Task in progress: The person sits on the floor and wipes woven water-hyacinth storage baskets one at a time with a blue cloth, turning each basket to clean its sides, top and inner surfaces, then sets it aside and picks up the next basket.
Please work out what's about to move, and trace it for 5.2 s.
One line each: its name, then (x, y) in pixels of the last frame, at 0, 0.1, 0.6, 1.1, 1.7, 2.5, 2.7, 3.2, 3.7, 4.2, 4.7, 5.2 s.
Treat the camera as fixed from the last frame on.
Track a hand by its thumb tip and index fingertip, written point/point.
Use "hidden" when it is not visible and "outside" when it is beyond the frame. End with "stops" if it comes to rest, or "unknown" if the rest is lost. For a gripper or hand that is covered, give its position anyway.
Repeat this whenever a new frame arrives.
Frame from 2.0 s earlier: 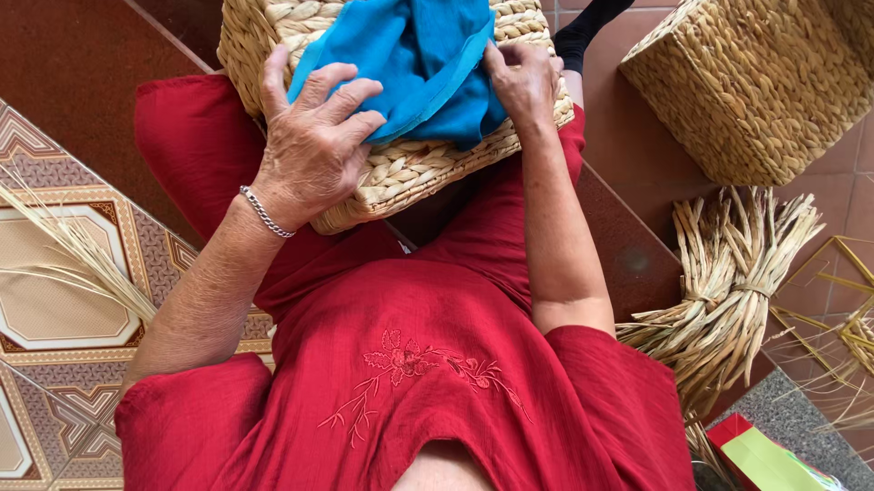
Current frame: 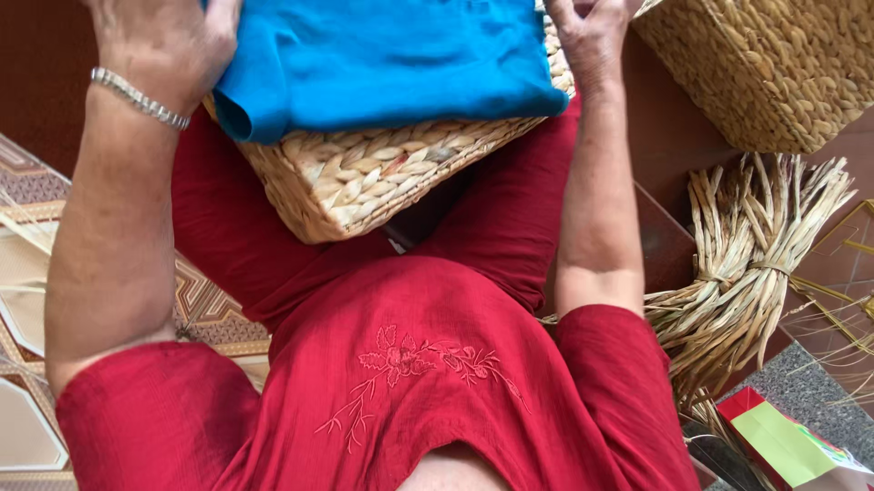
blue cloth: (389, 57) (390, 65) (396, 64) (384, 56) (301, 63) (338, 12) (359, 16) (324, 1) (342, 13) (365, 42) (333, 23) (353, 20)
woven basket with handle slots: (382, 130) (382, 130) (382, 130) (382, 130) (382, 130) (382, 130) (382, 130) (382, 130) (382, 130) (382, 130) (335, 124) (342, 110)
left hand: outside (218, 12)/outside (254, 75)/(238, 84) (263, 82)/(211, 42) (268, 89)/(276, 76) (289, 57)/(271, 4) (316, 53)/(308, 10) (335, 21)/(322, 16) (366, 79)/(337, 55) (384, 106)/(375, 69) (336, 120)/(294, 62) (333, 127)/(266, 61)
right hand: outside/(569, 4) (546, 25)/(576, 18) (541, 70)/(570, 80) (545, 73)/(563, 86) (366, 25)/(394, 5) (423, 10)/(439, 13) outside outside outside (360, 11)/outside (352, 84)/outside (389, 81)/(385, 7)

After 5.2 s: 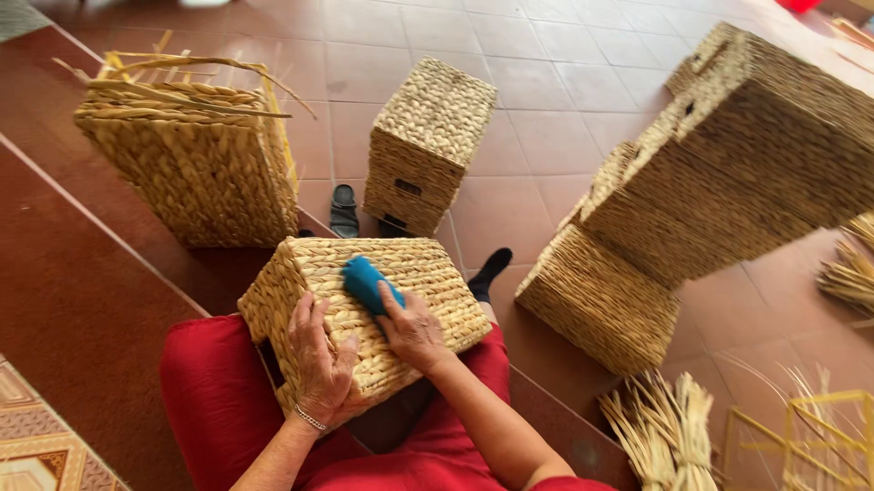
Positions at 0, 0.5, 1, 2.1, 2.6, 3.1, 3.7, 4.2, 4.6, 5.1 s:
blue cloth: (370, 286) (455, 276) (470, 277) (401, 270) (363, 293) (462, 283) (436, 298) (373, 309) (466, 295) (492, 303)
woven basket with handle slots: (363, 325) (375, 306) (378, 298) (339, 302) (363, 309) (371, 314) (370, 322) (362, 323) (358, 321) (362, 298)
left hand: (352, 338)/(324, 301) (344, 339)/(324, 304) (343, 331)/(329, 299) (348, 305)/(337, 276) (344, 319)/(321, 288) (356, 347)/(324, 303) (349, 347)/(319, 307) (357, 341)/(321, 299) (364, 335)/(327, 293) (377, 391)/(332, 332)
right hand: (381, 320)/(384, 283) (455, 295)/(462, 270) (472, 280)/(478, 265) (404, 295)/(410, 261) (377, 323)/(372, 289) (458, 298)/(468, 276) (432, 318)/(443, 295) (387, 340)/(386, 308) (461, 308)/(472, 286) (485, 292)/(497, 283)

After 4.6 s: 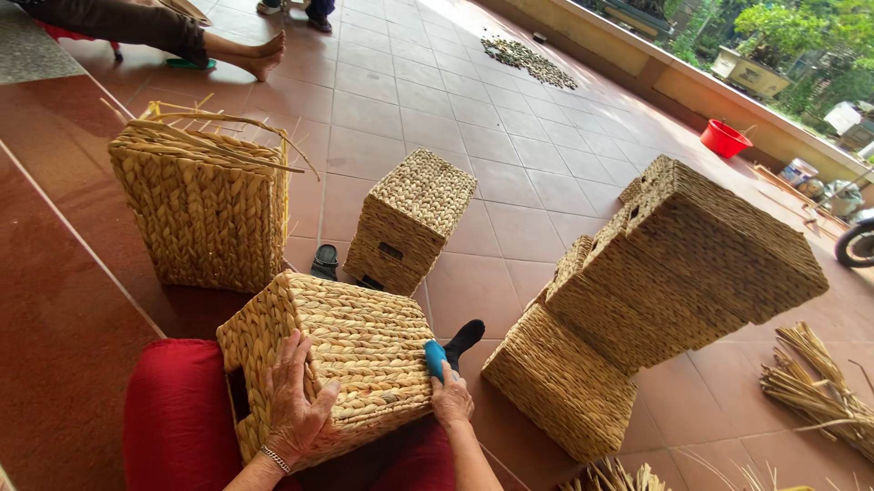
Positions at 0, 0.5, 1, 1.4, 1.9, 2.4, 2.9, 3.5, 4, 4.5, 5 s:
blue cloth: (436, 360) (460, 371) (460, 362) (495, 299) (437, 279) (301, 339) (445, 301) (348, 340) (441, 306) (316, 354) (454, 299)
woven basket with handle slots: (332, 368) (338, 347) (335, 333) (375, 325) (361, 355) (375, 346) (368, 356) (372, 354) (367, 363) (377, 353) (371, 353)
left hand: (335, 384)/(306, 338) (338, 447)/(303, 378) (339, 390)/(293, 331) (319, 318)/(277, 281) (286, 341)/(256, 336) (277, 337)/(271, 332) (292, 358)/(272, 350) (287, 363)/(271, 354) (283, 368)/(264, 360) (286, 362)/(271, 356) (296, 352)/(273, 341)
right hand: (429, 373)/(443, 352) (454, 359)/(466, 352) (467, 342)/(447, 350) (500, 297)/(498, 295) (434, 296)/(446, 278) (325, 370)/(312, 340) (438, 321)/(450, 297) (367, 363)/(357, 342) (438, 327)/(444, 306) (340, 381)/(328, 357) (448, 315)/(463, 294)

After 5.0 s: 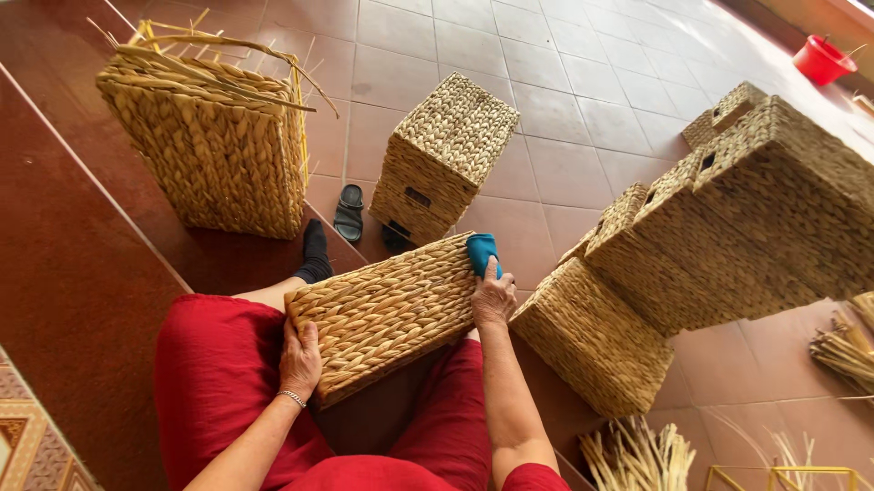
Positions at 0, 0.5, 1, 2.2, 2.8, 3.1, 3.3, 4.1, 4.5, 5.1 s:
blue cloth: (483, 255) (323, 327) (485, 269) (506, 264) (396, 260) (351, 295) (366, 312) (447, 253) (403, 278) (402, 269)
woven basket with handle slots: (391, 314) (399, 313) (389, 316) (397, 311) (421, 283) (403, 300) (409, 312) (421, 323) (410, 322) (401, 312)
left hand: (310, 312)/(288, 297) (312, 319)/(287, 302) (311, 311)/(291, 303) (289, 322)/(287, 322) (331, 296)/(328, 283) (320, 271)/(321, 254) (346, 280)/(347, 262) (363, 292)/(365, 274) (358, 279)/(362, 265) (327, 284)/(337, 275)
right hand: (477, 273)/(495, 250) (343, 357)/(331, 333) (481, 288)/(495, 265) (505, 265)/(502, 254) (418, 292)/(413, 256) (375, 334)/(368, 293) (390, 354)/(385, 313) (442, 294)/(453, 260) (419, 315)/(418, 278) (396, 308)/(412, 271)

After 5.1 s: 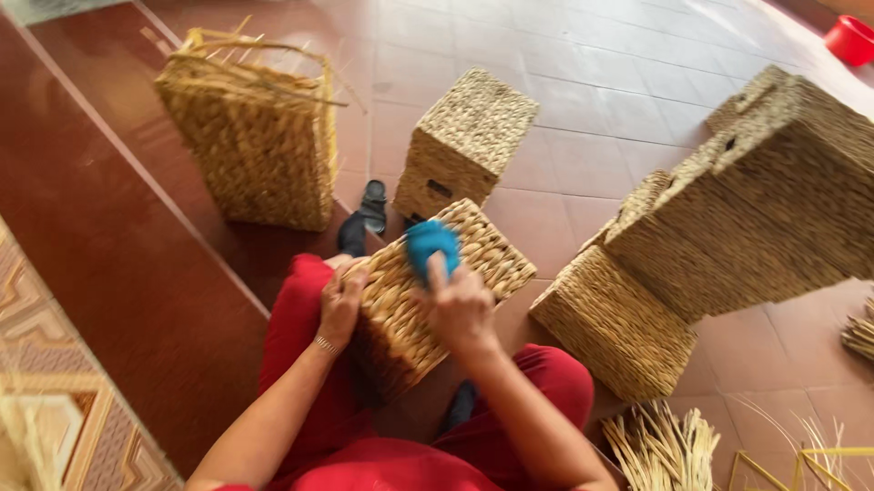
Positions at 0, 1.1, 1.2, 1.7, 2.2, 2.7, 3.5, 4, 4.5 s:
blue cloth: (432, 251) (403, 286) (394, 302) (487, 220) (472, 241) (527, 237) (482, 245) (469, 270) (476, 297)
woven basket with handle slots: (430, 293) (441, 296) (445, 291) (436, 290) (440, 294) (434, 298) (398, 295) (391, 273) (381, 262)
left hand: (361, 267)/(370, 259) (362, 277)/(372, 267) (363, 274)/(373, 265) (374, 256)/(384, 250) (372, 257)/(383, 252) (379, 287)/(373, 262) (385, 299)/(398, 271) (373, 273)/(380, 251) (378, 273)/(376, 256)
right hand: (426, 288)/(442, 252) (409, 324)/(415, 290) (403, 340)/(404, 307) (473, 250)/(490, 225) (480, 271)/(490, 247) (523, 254)/(542, 243) (490, 248)/(491, 244) (470, 272)/(476, 272) (474, 284)/(483, 285)

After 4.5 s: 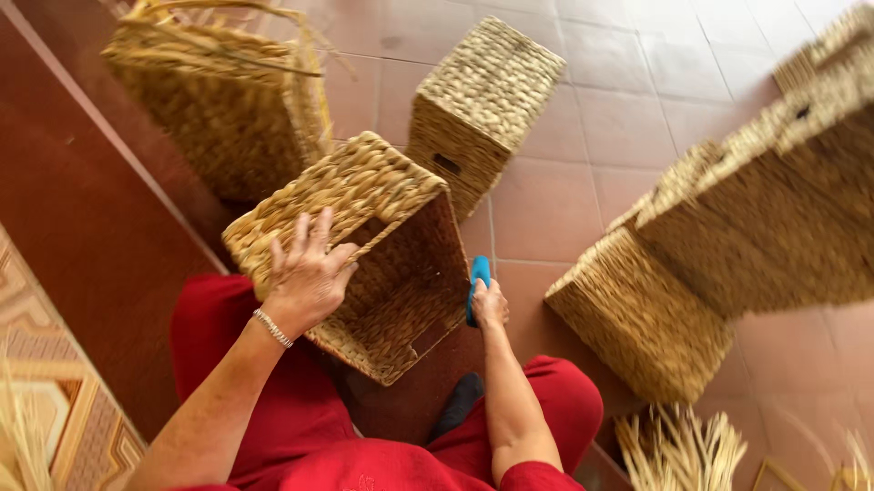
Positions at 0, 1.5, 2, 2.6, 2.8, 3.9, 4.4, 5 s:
blue cloth: (478, 286) (444, 308) (403, 263) (430, 254) (436, 249) (416, 270) (507, 301) (408, 378)
woven basket with handle slots: (358, 256) (341, 225) (378, 219) (358, 218) (355, 215) (382, 226) (385, 247) (403, 259)
left hand: (353, 268)/(352, 249) (329, 210)/(325, 210) (347, 208)/(339, 212) (330, 189)/(319, 189) (333, 197)/(310, 182) (326, 285)/(324, 246) (414, 269)/(376, 272) (438, 292)/(400, 300)
right hand: (477, 273)/(488, 273) (431, 284)/(430, 280) (394, 279)/(407, 251) (428, 271)/(441, 241) (432, 265)/(446, 236) (421, 294)/(432, 264) (504, 284)/(509, 282) (422, 338)/(393, 347)

